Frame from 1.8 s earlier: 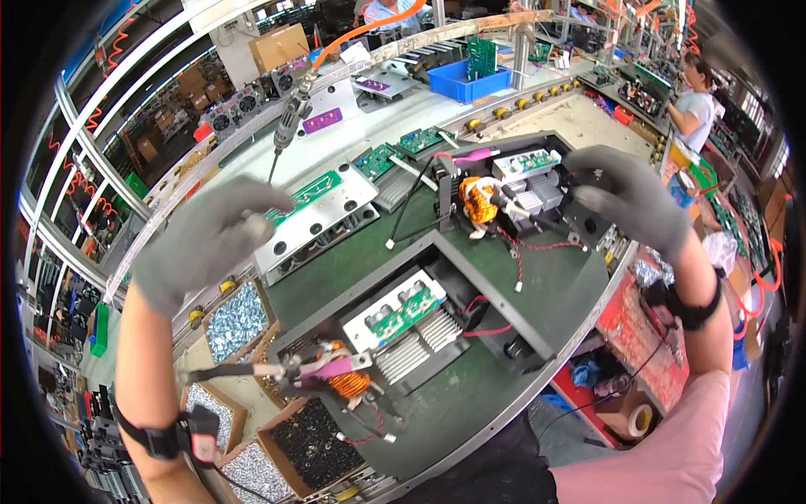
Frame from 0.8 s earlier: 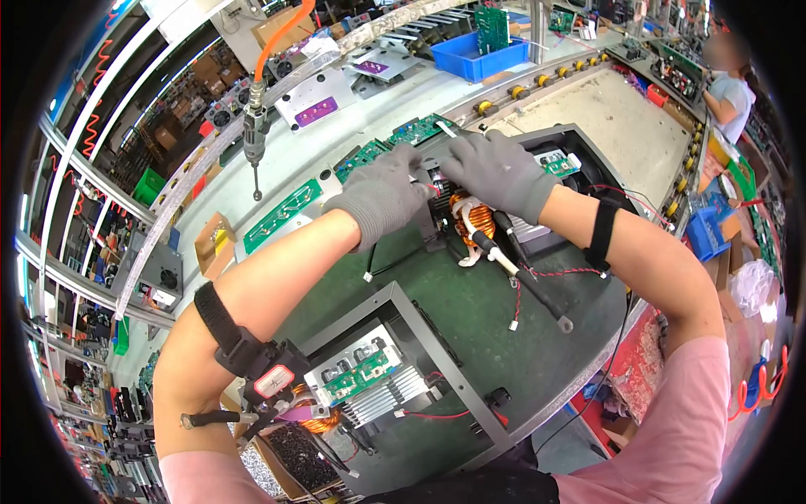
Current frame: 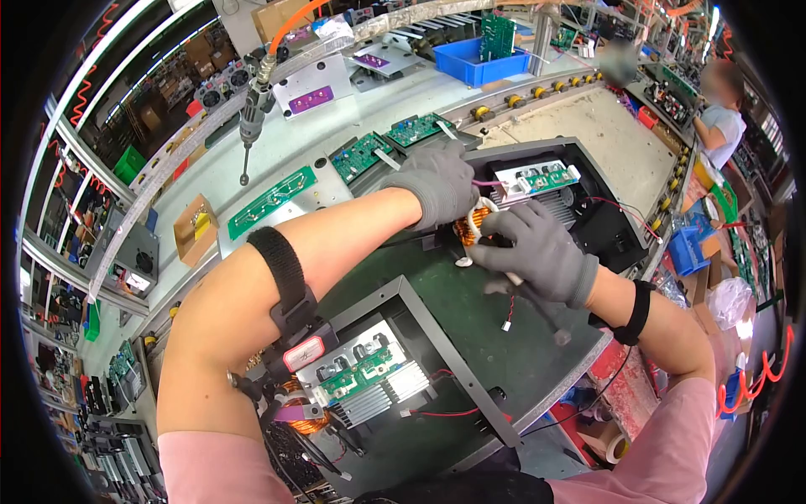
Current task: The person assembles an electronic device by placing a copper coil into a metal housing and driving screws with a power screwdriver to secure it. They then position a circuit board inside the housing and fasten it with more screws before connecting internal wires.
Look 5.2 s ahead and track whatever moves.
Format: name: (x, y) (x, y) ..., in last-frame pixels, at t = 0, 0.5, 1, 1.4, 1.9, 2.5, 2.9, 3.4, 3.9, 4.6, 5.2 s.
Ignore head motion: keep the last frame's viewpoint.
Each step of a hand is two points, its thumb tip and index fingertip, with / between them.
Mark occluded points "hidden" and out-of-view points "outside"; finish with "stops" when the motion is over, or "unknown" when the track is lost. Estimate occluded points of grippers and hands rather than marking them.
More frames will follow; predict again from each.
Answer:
red power screwdriver: hidden hidden hidden hidden hidden (720, 379) outside outside outside outside outside
thick black and white cable with ring lug: (523, 287) (511, 149) (500, 131) stops
left hand: (468, 192)/(456, 182) (476, 192)/(473, 183) (400, 164)/(403, 134) (231, 255)/(250, 213) (180, 391)/(180, 384) (208, 397)/(202, 380) (247, 378)/(251, 362) (211, 391)/(218, 374) (222, 403)/(218, 381) (229, 385)/(225, 374) (236, 482)/(256, 469)
right hand: (498, 276)/(480, 252) (510, 129)/(514, 135) (655, 306)/(674, 279) (639, 354)/(650, 346) (651, 365)/(673, 347) (733, 374)/(739, 329) outside outside outside outside outside

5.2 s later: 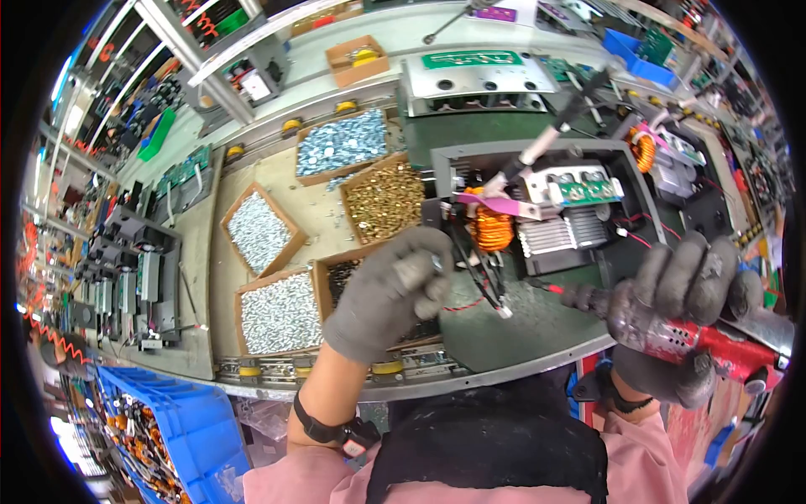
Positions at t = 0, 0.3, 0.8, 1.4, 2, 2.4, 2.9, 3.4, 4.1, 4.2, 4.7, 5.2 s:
red power screwdriver: (686, 338) (689, 344) (681, 301) (668, 181) (627, 84) (603, 69) (750, 243) (782, 289) (743, 148) (740, 144) (723, 104) (703, 85)
small silver screw: (437, 263) (555, 309) (567, 254) (565, 208) hidden hidden hidden hidden hidden hidden hidden hidden
small silver screw: hidden hidden hidden hidden hidden hidden hidden (754, 228) (711, 142) (708, 141) (694, 137) (681, 134)
left hand: (428, 256)/(444, 255) (530, 306)/(544, 293) (538, 263)/(549, 241) (508, 205)/(513, 192) (508, 181)/(502, 152) (516, 171)/(515, 145) (567, 184)/(578, 184) (720, 198)/(716, 216) (664, 140)/(674, 133) (663, 139)/(673, 133) (661, 134)/(660, 130) (659, 135)/(660, 128)
right hand: (683, 392)/(735, 308) (696, 387)/(733, 316) (680, 316)/(709, 243) (624, 168)/(633, 114) (560, 94)/(566, 77) (555, 81)/(561, 71) unknown

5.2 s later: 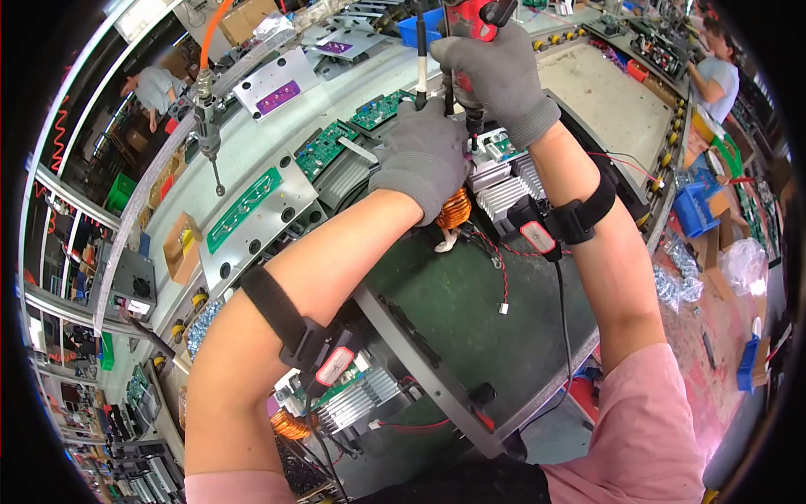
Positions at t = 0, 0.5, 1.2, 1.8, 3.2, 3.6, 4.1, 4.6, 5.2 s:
metal housing with copper coil and heatsink: (353, 384) (353, 384) (327, 411) (289, 447) (300, 447) (298, 447) (298, 433) (281, 429) (296, 451)
red power screwdriver: (472, 31) (537, 20) (645, 284) (611, 495) (611, 495) hidden hidden hidden hidden
silver pneumatic wrench with long socket: (206, 126) (206, 126) (206, 126) (206, 126) (206, 126) (206, 126) (206, 126) (202, 133) (67, 204)
thick black and white cable with ring lug: (157, 343) (157, 343) (157, 343) (157, 343) (253, 460) (271, 485) (280, 483) stops
left hand: (457, 161)/(455, 148) (120, 264)/(158, 189) (229, 445)/(204, 401) (284, 430)/(288, 421) (297, 464)/(287, 457) (290, 452)/(269, 433) (278, 459)/(272, 436) (275, 466)/(262, 449) (270, 464)/(255, 452)
right hand: (438, 51)/(441, 42) (491, 49)/(489, 38) (668, 338)/(693, 315) (275, 479)/(248, 463) (286, 490)/(274, 489) outside (152, 211)/(170, 185) (189, 122)/(206, 110) unknown

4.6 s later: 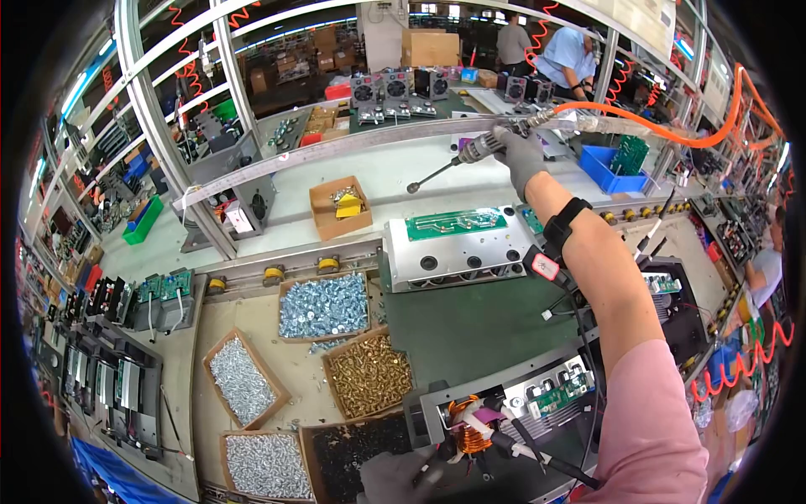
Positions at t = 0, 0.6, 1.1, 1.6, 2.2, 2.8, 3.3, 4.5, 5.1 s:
metal housing with copper coil and heatsink: (535, 416) (537, 438) (536, 434) (534, 425) (537, 412) (539, 416) (538, 416) (343, 463) (343, 463)
silver pneumatic wrench with long socket: (489, 144) (653, 175) (721, 306) (638, 329) (625, 338) (627, 336) (625, 334) (745, 306) (722, 268)
thick black and white cable with ring lug: (646, 246) (646, 246) (646, 246) (646, 246) (646, 246) (646, 246) (646, 246) (646, 246) (526, 334)
left hand: (438, 466)/(435, 445) (434, 463)/(441, 446) (437, 448)/(446, 446) (445, 440)/(453, 435) (448, 432)/(458, 432) (447, 434)/(459, 431) (448, 434)/(459, 435) (542, 306)/(514, 264) (514, 341)/(548, 314)
right hand: (492, 127)/(499, 129) (748, 92)/(731, 81) (766, 252)/(750, 226) (657, 284)/(650, 284) (646, 294)/(633, 305) (648, 296)/(632, 303) (645, 294)/(630, 298) (772, 292)/(763, 270) (757, 241)/(744, 217)

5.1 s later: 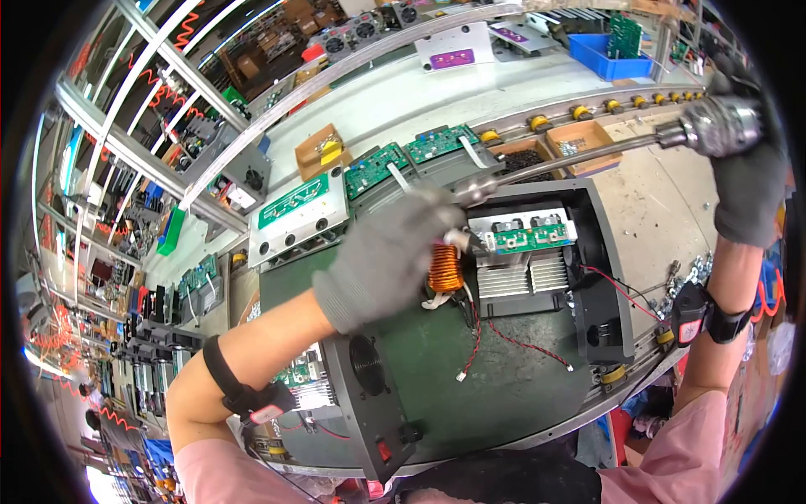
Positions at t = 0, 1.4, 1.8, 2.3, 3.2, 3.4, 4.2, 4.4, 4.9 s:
metal housing with copper coil and heatsink: (523, 267) (506, 272) (510, 270) (517, 274) (514, 272) (514, 275) (510, 271) (511, 270) (533, 255)
silver pneumatic wrench with long socket: (718, 126) (631, 160) (632, 184) (641, 197) (679, 1) outside (484, 28) (453, 38) (453, 38)
thick black and white cable with ring lug: (458, 239) (479, 239) stops
left hand: (424, 248)/(458, 212) (409, 255)/(383, 219) (400, 247)/(374, 213) (406, 251)/(369, 210) (404, 251)/(377, 215) (404, 255)/(374, 214) (404, 249)/(377, 215) (402, 250)/(379, 216) (397, 242)/(378, 189)

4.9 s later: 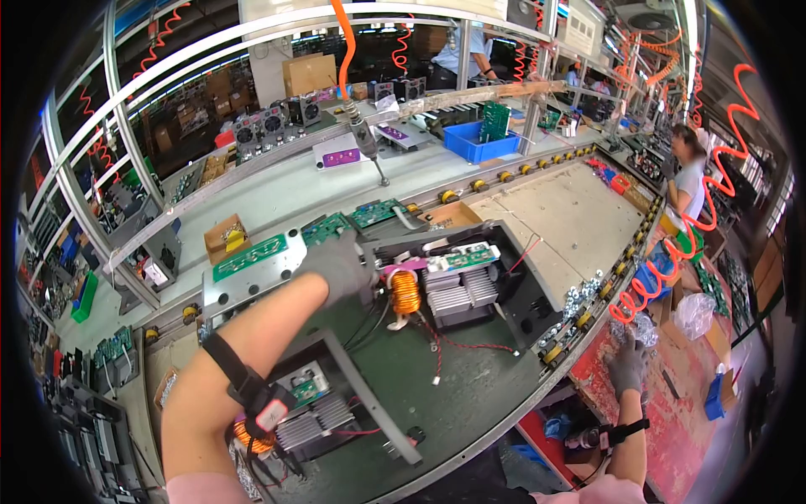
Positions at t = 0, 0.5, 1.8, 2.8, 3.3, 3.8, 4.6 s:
metal housing with copper coil and heatsink: (460, 287) (502, 257) stops
red power screwdriver: hidden (634, 352) (469, 430) (307, 481) (362, 500) (429, 490) (425, 233)
short black cable with lug: hidden hidden (321, 373) (321, 373) (321, 373) (321, 373) (347, 345)
small brass screw: hidden hidden hidden hidden hidden (342, 474) (367, 316)
left hand: (373, 273)/(348, 237) (204, 264)/(199, 236) (241, 352)/(243, 346) (283, 430)/(306, 428) (314, 452)/(338, 450) (352, 452)/(369, 463) (331, 351)/(333, 341)
right hand: (610, 359)/(632, 336) (625, 363)/(641, 355) (454, 442)/(470, 397) outside/(310, 481) outside/(361, 490) outside/(446, 474) (446, 187)/(419, 185)

